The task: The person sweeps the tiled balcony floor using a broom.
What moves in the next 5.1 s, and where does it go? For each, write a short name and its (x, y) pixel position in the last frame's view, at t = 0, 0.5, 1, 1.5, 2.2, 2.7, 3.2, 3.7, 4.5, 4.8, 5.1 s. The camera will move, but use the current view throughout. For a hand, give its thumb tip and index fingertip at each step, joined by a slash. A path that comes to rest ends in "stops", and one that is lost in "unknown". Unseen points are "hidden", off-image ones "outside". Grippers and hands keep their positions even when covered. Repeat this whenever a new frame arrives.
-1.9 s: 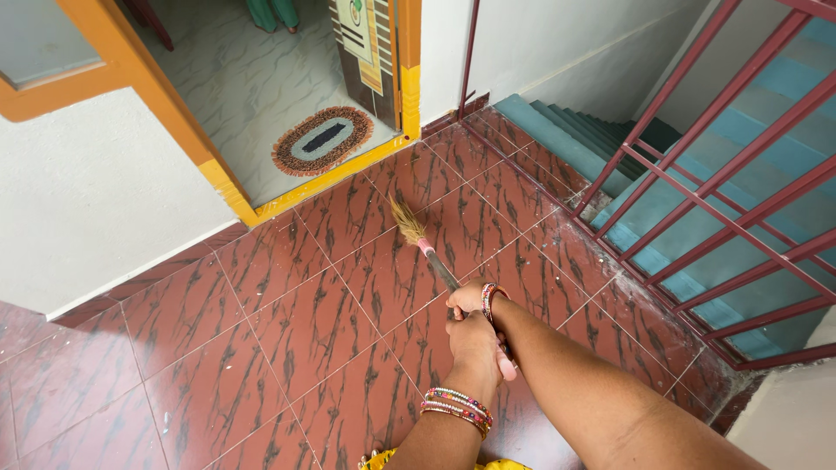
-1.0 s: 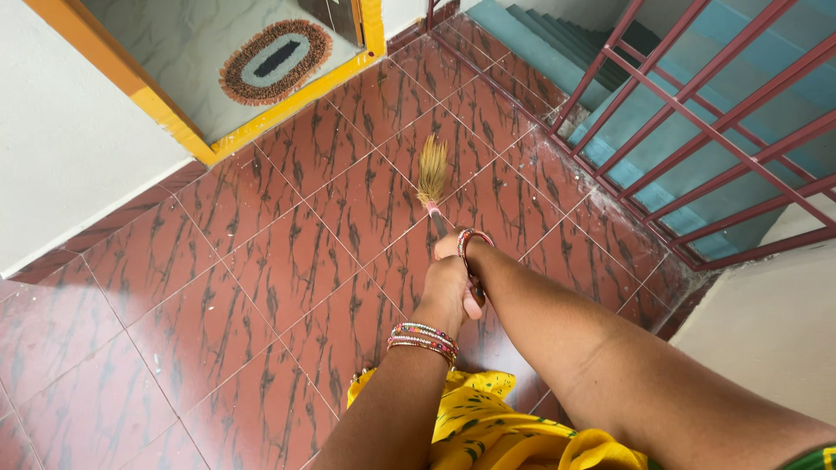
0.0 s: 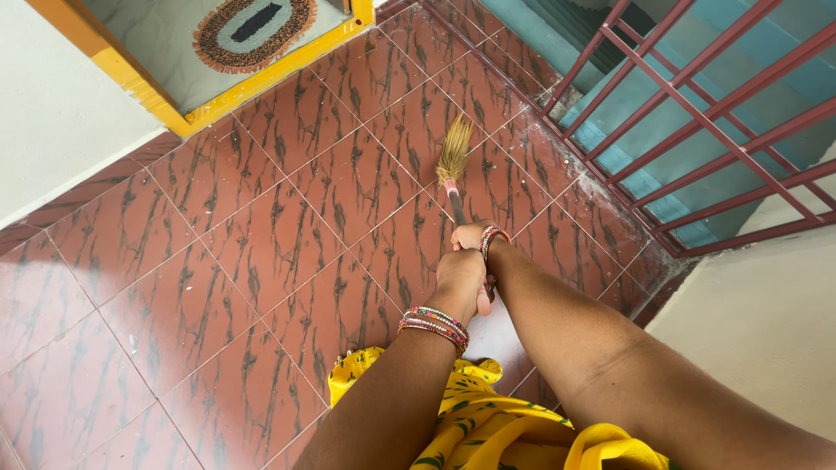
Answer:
grass broom with pink and grey handle: (457, 209) (424, 202) (454, 196) (470, 200) (472, 211) (449, 205) (467, 198) (454, 197) (430, 197) (418, 188) (444, 171)
left hand: (472, 259)/(479, 263) (457, 255)/(470, 267) (473, 251)/(482, 258) (479, 252)/(488, 267) (487, 262)/(496, 270) (477, 262)/(492, 270) (490, 252)/(494, 257) (450, 243)/(451, 249) (459, 242)/(462, 243) (471, 234)/(471, 237) (480, 227)/(479, 220)
right hand: (454, 241)/(455, 249) (433, 242)/(435, 249) (448, 230)/(448, 235) (455, 232)/(453, 238) (461, 247)/(460, 252) (453, 247)/(454, 252) (462, 234)/(464, 244) (433, 217)/(431, 222) (421, 220)/(424, 228) (421, 211)/(424, 218) (439, 197)/(440, 208)

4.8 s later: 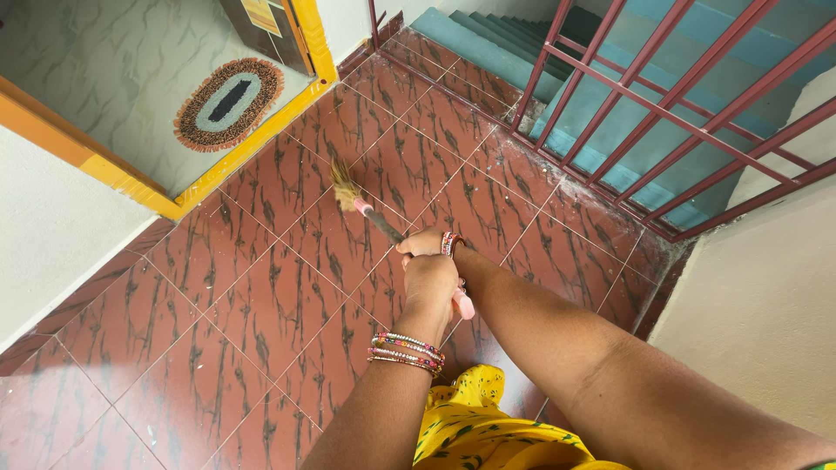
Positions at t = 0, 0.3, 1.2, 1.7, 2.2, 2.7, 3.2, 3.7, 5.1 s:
grass broom with pink and grey handle: (388, 230) (408, 209) (397, 249) (363, 272) (349, 272) (363, 310) (336, 332) (324, 317) (302, 352)
left hand: (442, 264)/(444, 266) (448, 256)/(447, 249) (431, 280)/(439, 280) (405, 295)/(413, 296) (392, 308)/(394, 303) (392, 339)/(399, 336) (363, 378)/(371, 376) (374, 360)/(382, 359) (336, 389)/(352, 387)
right hand: (399, 249)/(403, 255) (413, 232)/(416, 242) (404, 274)/(414, 272) (380, 293)/(387, 292) (366, 286)/(375, 292) (378, 320)/(386, 323) (341, 348)/(352, 346) (344, 337)/(354, 339) (325, 373)/(333, 367)

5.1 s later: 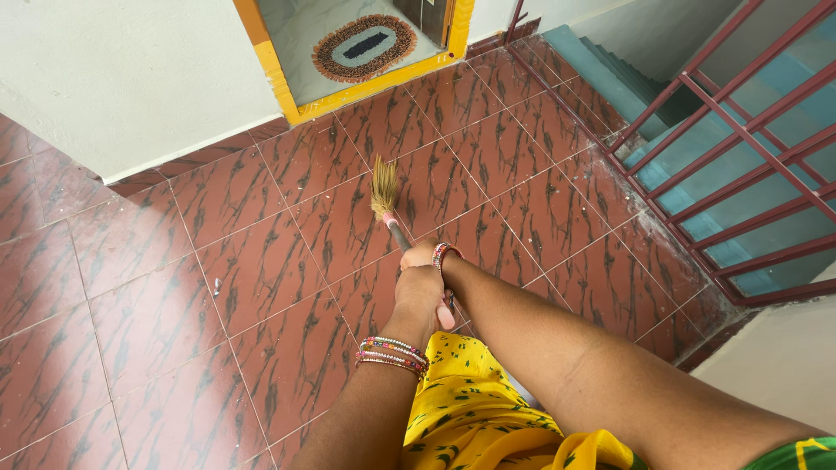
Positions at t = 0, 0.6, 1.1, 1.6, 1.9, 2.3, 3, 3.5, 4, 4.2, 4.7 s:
grass broom with pink and grey handle: (401, 239) (423, 227) (418, 231) (394, 227) (375, 234) (381, 221) (409, 257) (404, 261) (385, 253) (381, 242) (413, 258)
left hand: (430, 271)/(439, 277) (444, 264)/(450, 266) (440, 265)/(448, 268) (421, 263)/(431, 267) (419, 261)/(431, 266) (431, 254)/(436, 261) (444, 287)/(456, 294) (432, 290)/(444, 297) (434, 280)/(443, 286) (438, 276)/(445, 283) (445, 285)/(453, 288)
right hand: (406, 269)/(410, 270) (422, 258)/(425, 260) (418, 261)/(419, 262) (398, 262)/(401, 263) (389, 266)/(392, 266) (396, 251)/(398, 252) (422, 290)/(427, 289) (413, 293)/(418, 292) (400, 283)/(405, 281) (397, 271)/(403, 271) (422, 283)/(426, 283)

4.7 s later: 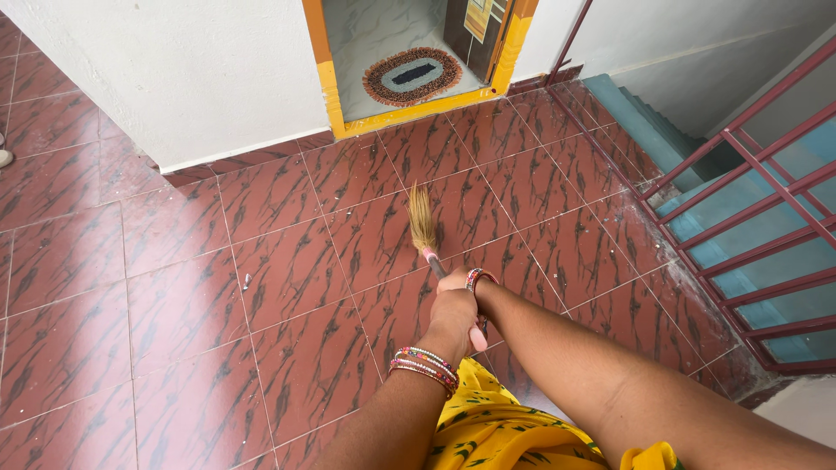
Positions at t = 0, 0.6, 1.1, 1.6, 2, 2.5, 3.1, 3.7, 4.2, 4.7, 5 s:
grass broom with pink and grey handle: (438, 269) (400, 278) (415, 250) (441, 252) (428, 224) (457, 175) (478, 186) (436, 171) (406, 180) (422, 171) (422, 191)
left hand: (466, 298)/(473, 302) (449, 305)/(456, 311) (459, 292)/(464, 299) (469, 290)/(475, 293) (459, 256)/(469, 263) (484, 219)/(491, 228) (486, 219)/(490, 221) (460, 200)/(465, 205) (441, 204)/(453, 212) (452, 204)/(462, 210) (456, 221)/(465, 223)
right hand: (442, 295)/(445, 296) (413, 307)/(416, 306) (424, 281)/(428, 282) (443, 284)/(446, 284) (433, 260)/(435, 259) (455, 218)/(456, 218) (470, 219)/(470, 221) (443, 209)/(445, 211) (420, 212)/(424, 213) (432, 210)/(434, 210) (434, 227)/(437, 228)

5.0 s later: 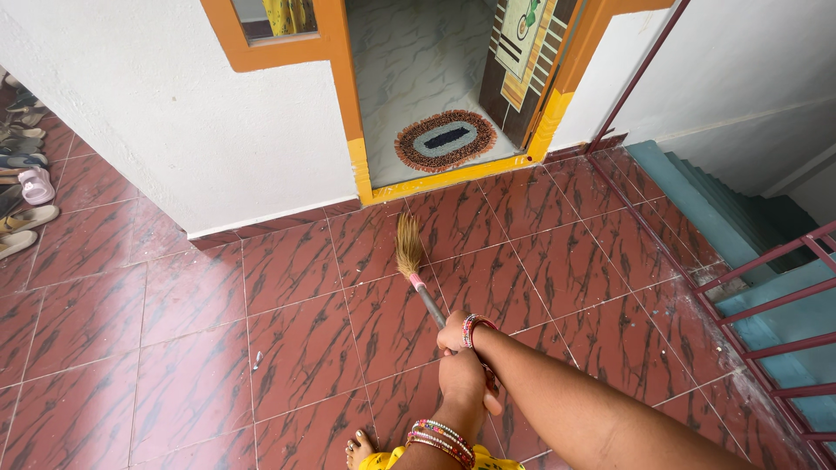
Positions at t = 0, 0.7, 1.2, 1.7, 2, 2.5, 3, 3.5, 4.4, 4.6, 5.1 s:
grass broom with pink and grey handle: (432, 308) (408, 304) (414, 328) (383, 332) (415, 332) (403, 343) (406, 339) (400, 343) (364, 336) (385, 357) (306, 376)
left hand: (469, 355)/(480, 361) (456, 349)/(464, 357) (457, 370)/(470, 372) (450, 365)/(443, 371) (458, 366)/(452, 371) (454, 376)/(454, 378) (436, 380)/(443, 378) (428, 390)/(435, 395) (394, 399)/(396, 401) (389, 418)/(402, 424) (338, 430)/(343, 424)
right hand: (446, 346)/(448, 346) (426, 340)/(426, 337) (433, 365)/(436, 360) (407, 364)/(409, 360) (431, 364)/(432, 360) (419, 371)/(422, 367) (405, 361)/(409, 364) (400, 364)/(399, 370) (373, 363)/(374, 365) (385, 382)/(385, 385) (324, 393)/(330, 398)

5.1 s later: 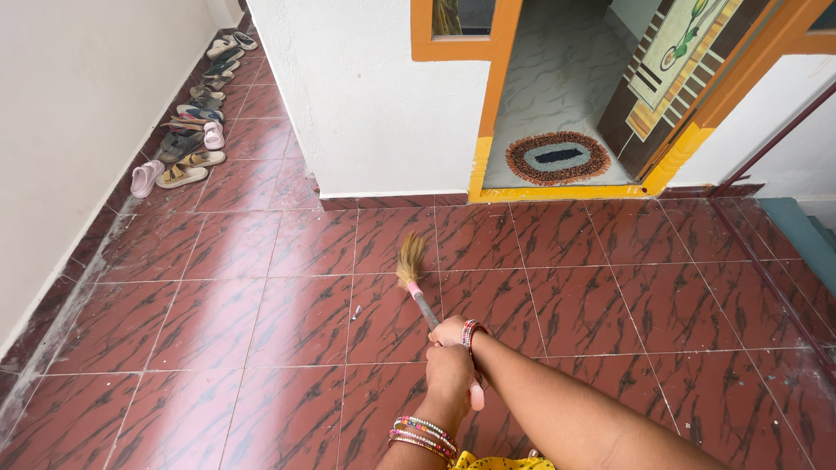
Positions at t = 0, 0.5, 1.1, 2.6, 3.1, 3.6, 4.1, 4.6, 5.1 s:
grass broom with pink and grey handle: (427, 312) (444, 295) (427, 307) (400, 269) (440, 253) (439, 261) (384, 262) (403, 273) (372, 287)
left hand: (459, 353)/(459, 354) (470, 339)/(465, 340) (475, 333)/(479, 333) (442, 294)/(429, 303) (461, 289)/(451, 292) (457, 294)/(449, 296) (432, 288)/(414, 298) (424, 298)/(418, 302) (418, 313)/(399, 318)
right hand: (431, 336)/(435, 341) (445, 317)/(446, 320) (440, 332)/(442, 333) (416, 299)/(421, 298) (444, 285)/(446, 289) (444, 292)/(444, 295) (405, 294)/(409, 295) (410, 301)/(411, 304) (390, 313)/(395, 315)

